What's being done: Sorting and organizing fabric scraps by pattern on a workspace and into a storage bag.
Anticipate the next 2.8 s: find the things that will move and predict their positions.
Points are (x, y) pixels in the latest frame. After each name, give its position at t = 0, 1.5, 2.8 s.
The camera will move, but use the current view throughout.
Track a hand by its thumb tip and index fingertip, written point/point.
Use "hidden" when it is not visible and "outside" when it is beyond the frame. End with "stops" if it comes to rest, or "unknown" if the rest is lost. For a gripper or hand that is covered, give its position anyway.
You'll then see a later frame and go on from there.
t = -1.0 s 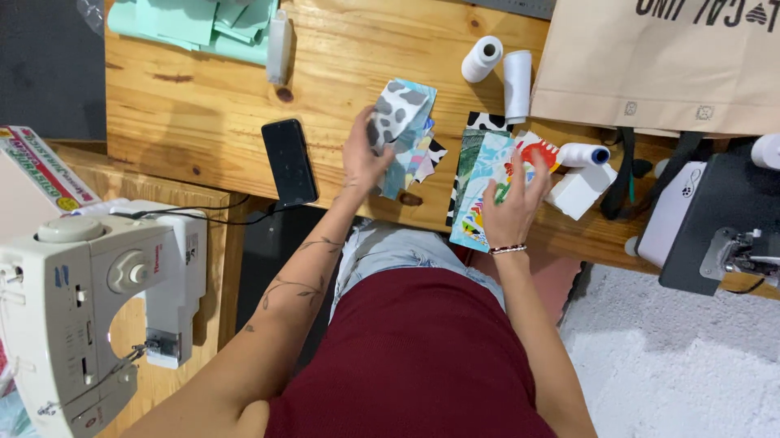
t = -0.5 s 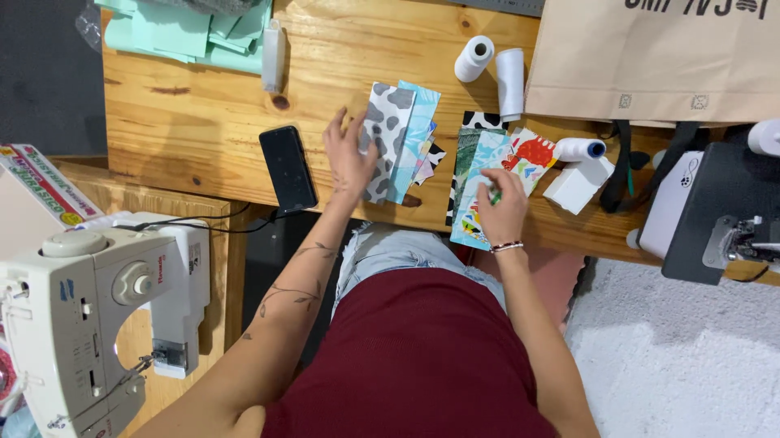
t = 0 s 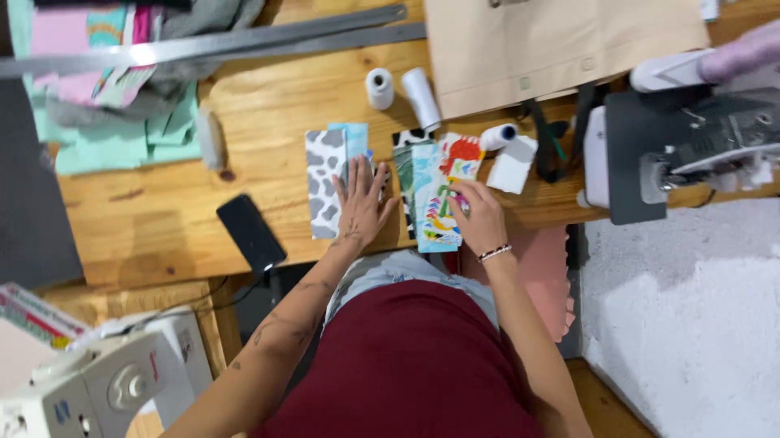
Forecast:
colorful red dinosaur-print fabric scrap: (452, 186) (459, 193) (445, 164)
white thread spool: (379, 88) (379, 88) (386, 61)
left hand: (396, 197)/(387, 164) (407, 217)/(412, 213) (395, 84)/(396, 49)
right hand: (450, 200)/(449, 190) (487, 193)/(492, 201) (380, 109)/(406, 52)

